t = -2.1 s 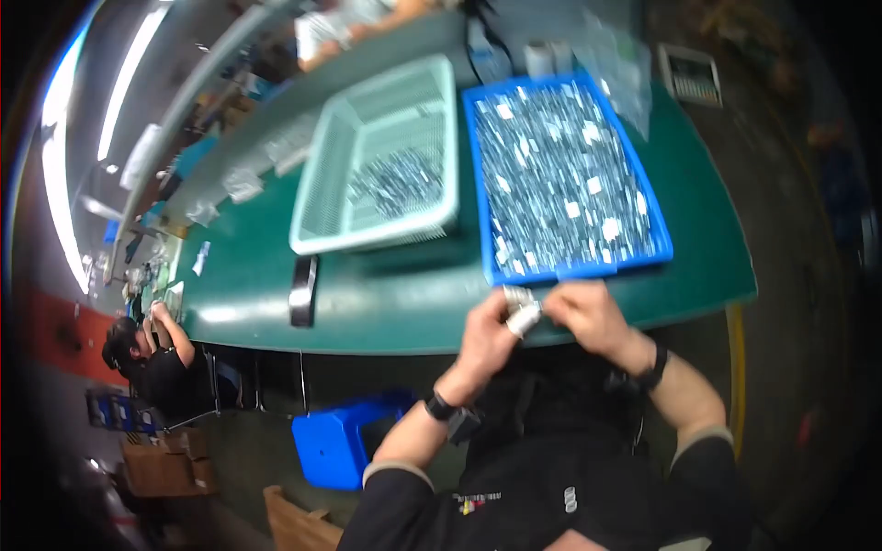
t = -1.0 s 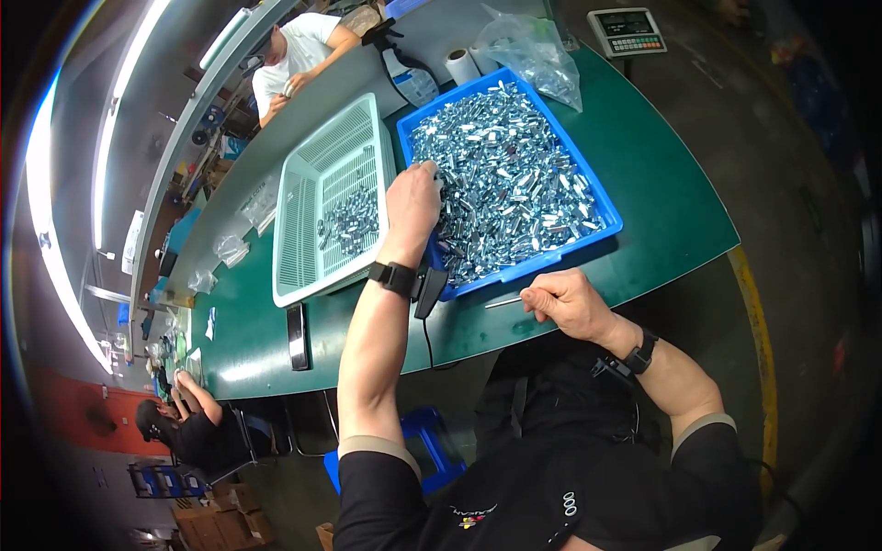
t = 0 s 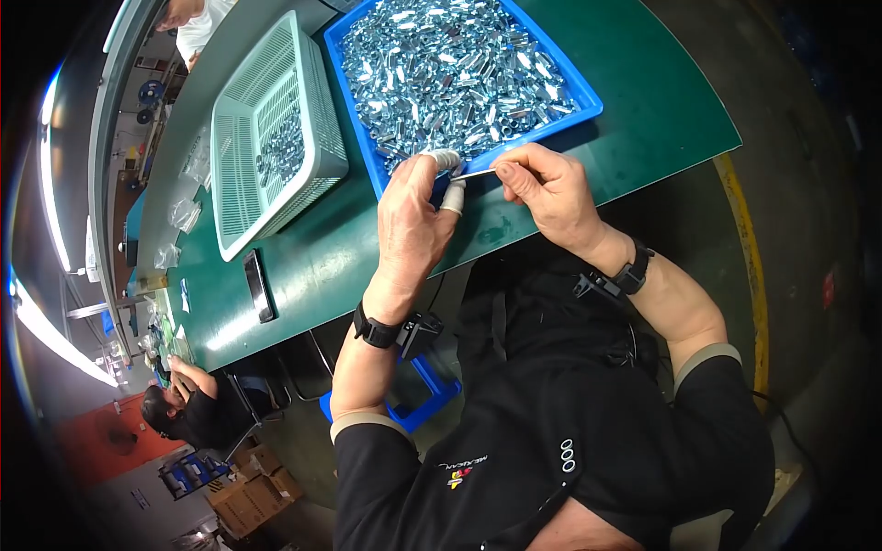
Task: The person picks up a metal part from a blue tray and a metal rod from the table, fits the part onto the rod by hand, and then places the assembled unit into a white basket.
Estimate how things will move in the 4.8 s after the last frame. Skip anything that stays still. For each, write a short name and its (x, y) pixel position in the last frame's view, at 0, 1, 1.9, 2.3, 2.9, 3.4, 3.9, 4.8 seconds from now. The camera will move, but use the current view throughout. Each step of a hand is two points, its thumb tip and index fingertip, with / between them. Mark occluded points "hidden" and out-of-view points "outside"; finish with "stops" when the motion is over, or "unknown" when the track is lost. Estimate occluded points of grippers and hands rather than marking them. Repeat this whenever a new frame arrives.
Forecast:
small shiny metal part: (453, 172) (477, 188) hidden hidden hidden hidden hidden hidden
small shiny metal part: hidden hidden hidden (442, 161) (469, 181) hidden hidden hidden
left hand: (456, 185)/(452, 162) (471, 198)/(473, 183) (384, 145)/(388, 122) (431, 163)/(427, 148) (468, 185)/(457, 174) (326, 164)/(315, 158) (407, 134)/(403, 118) (435, 167)/(432, 152)
right hand: (499, 170)/(494, 173) (488, 171)/(496, 194) (508, 166)/(507, 191) (507, 164)/(497, 175) (502, 162)/(501, 194) (520, 152)/(509, 188) (507, 160)/(501, 190) (510, 162)/(502, 180)

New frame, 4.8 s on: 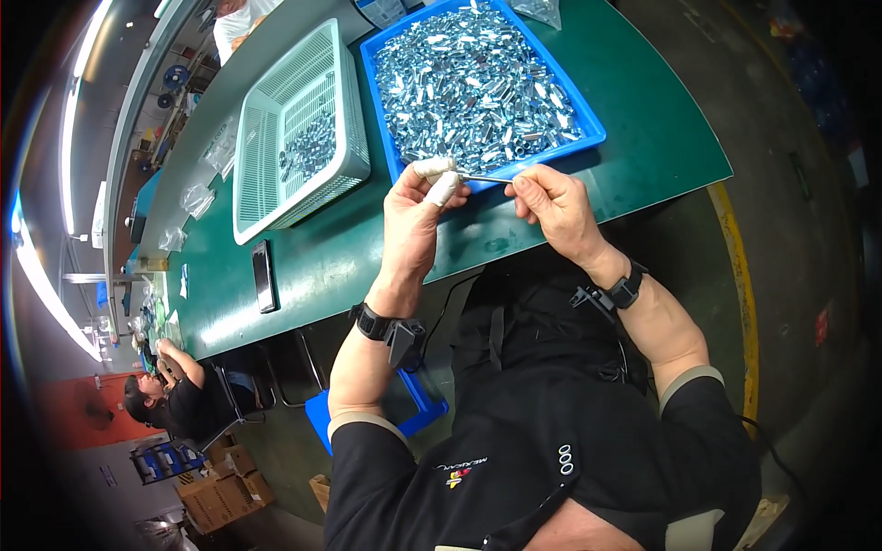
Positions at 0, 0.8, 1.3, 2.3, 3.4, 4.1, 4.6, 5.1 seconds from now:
thin metal rod: (491, 179) (495, 193) (484, 189) (489, 181) (492, 187) (487, 184) (496, 198) (490, 189)
small shiny metal part: (460, 174) (487, 191) hidden hidden hidden hidden hidden hidden
small shiny metal part: hidden hidden hidden hidden hidden (459, 185) (490, 201) hidden
left hand: (452, 177)/(451, 164) (485, 194)/(481, 186) (337, 144)/(329, 137) (453, 185)/(456, 176) (359, 138)/(347, 122) (452, 191)/(450, 180) (483, 203)/(482, 195) (372, 140)/(363, 123)
right hand: (519, 178)/(511, 195) (508, 185)/(506, 212) (516, 180)/(513, 198) (513, 179)/(513, 187) (521, 179)/(518, 209) (513, 178)/(509, 190) (503, 192)/(505, 216) (517, 180)/(515, 210)

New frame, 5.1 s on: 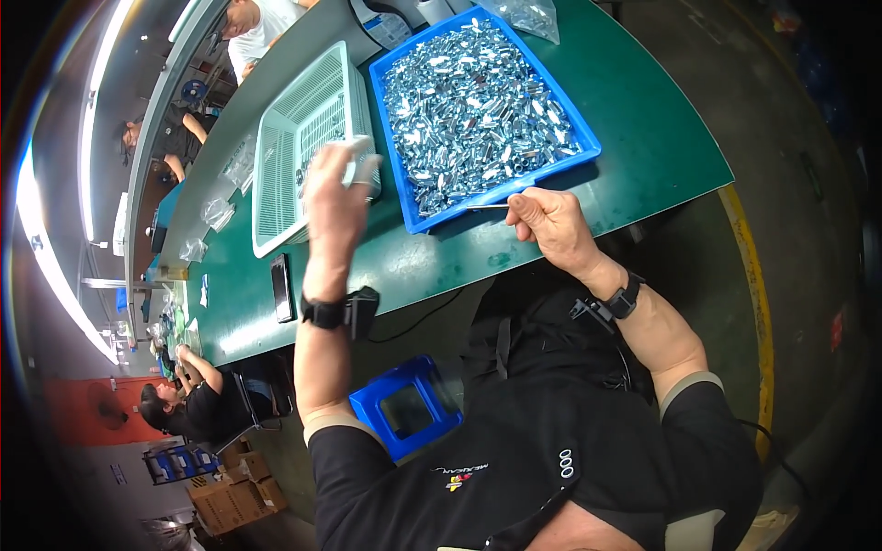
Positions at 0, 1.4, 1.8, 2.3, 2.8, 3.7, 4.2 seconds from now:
small shiny metal part: hidden (460, 198) (470, 202) (483, 206) hidden hidden hidden
left hand: (378, 162)/(369, 146) (458, 206)/(454, 186) unknown
right hand: (514, 198)/(514, 226) (518, 190)/(512, 207) (518, 192)/(514, 208) (517, 190)/(517, 220) (527, 186)/(521, 218) (513, 202)/(513, 215) (507, 203)/(516, 226)

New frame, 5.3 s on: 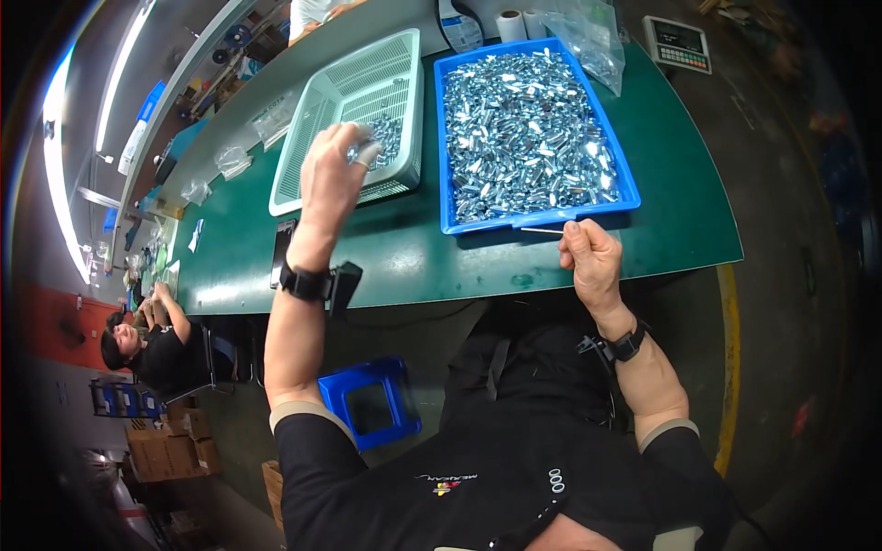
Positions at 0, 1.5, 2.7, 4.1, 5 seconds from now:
thin metal rod: (543, 230) (531, 243) (528, 235) (550, 239) (535, 238)
left hand: (387, 151)/(375, 136) (518, 254)/(519, 242) (465, 199)/(463, 185) (533, 248)/(531, 238) (430, 177)/(424, 160)
right hand: (568, 223)/(564, 251) (537, 237)/(539, 262) (552, 232)/(546, 252) (556, 234)/(558, 250) (563, 227)/(563, 245)

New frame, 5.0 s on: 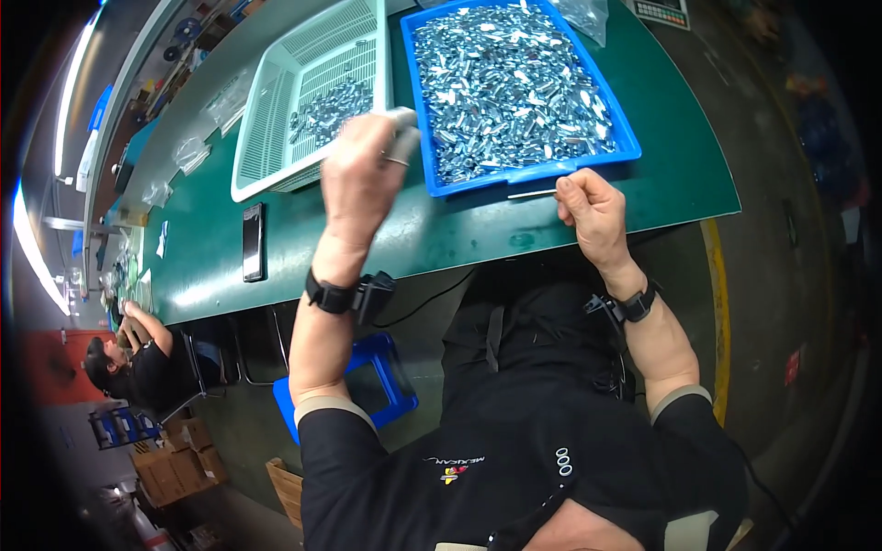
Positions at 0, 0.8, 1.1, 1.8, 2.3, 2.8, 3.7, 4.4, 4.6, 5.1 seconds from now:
thin metal rod: (532, 194) (528, 195) (523, 201) (520, 211) (524, 200) (522, 201) (532, 185) (532, 185) (529, 189) (524, 189)
left hand: (410, 135)/(402, 116) (471, 216)/(471, 205) (482, 229)/(479, 213) (495, 225)/(487, 215) (478, 214)/(473, 202) (469, 168)/(469, 152) (495, 193)/(491, 181) (497, 194)/(494, 181) (380, 125)/(371, 111) (457, 167)/(462, 149)
right hand: (562, 180)/(562, 199) (559, 185)/(556, 201) (548, 191)/(550, 202) (532, 200)/(541, 216) (548, 189)/(545, 214) (550, 188)/(545, 212) (559, 177)/(552, 189) (556, 177)/(548, 202) (560, 179)/(550, 207) (552, 182)/(545, 205)

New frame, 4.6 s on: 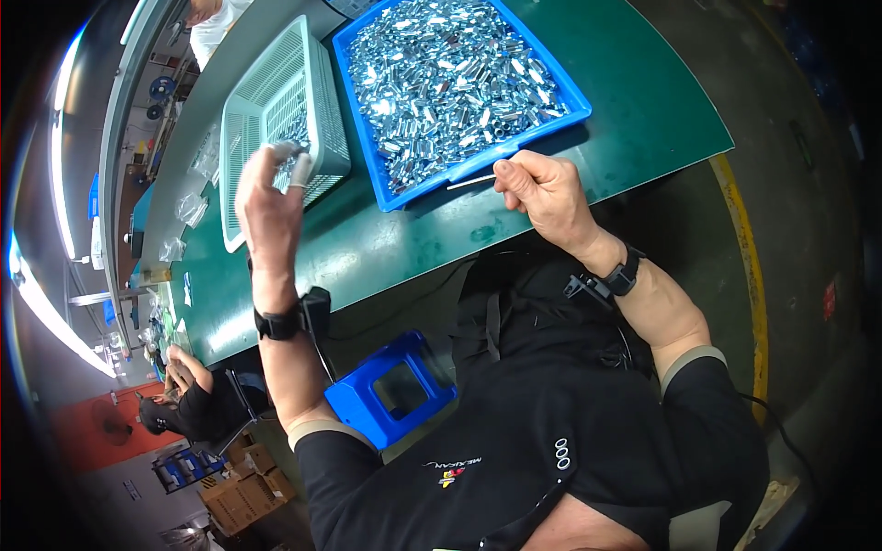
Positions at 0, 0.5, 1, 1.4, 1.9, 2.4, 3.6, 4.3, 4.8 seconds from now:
small shiny metal part: hidden hidden (439, 173) (443, 181) (461, 181) (467, 189) hidden hidden hidden
small shiny metal part: hidden hidden hidden hidden hidden hidden hidden (426, 172) (452, 188)
left hand: (316, 161)/(302, 152) (409, 173)/(410, 154) (431, 180)/(427, 168) (436, 187)/(430, 175) (455, 187)/(449, 176) (454, 199)/(445, 188) (384, 177)/(376, 157) (418, 183)/(417, 170) (446, 195)/(437, 185)
right hand: (499, 164)/(503, 193) (492, 169)/(498, 192) (499, 165)/(495, 177) (506, 161)/(501, 176) (503, 161)/(504, 195) (492, 170)/(494, 199) (500, 166)/(493, 184) stops

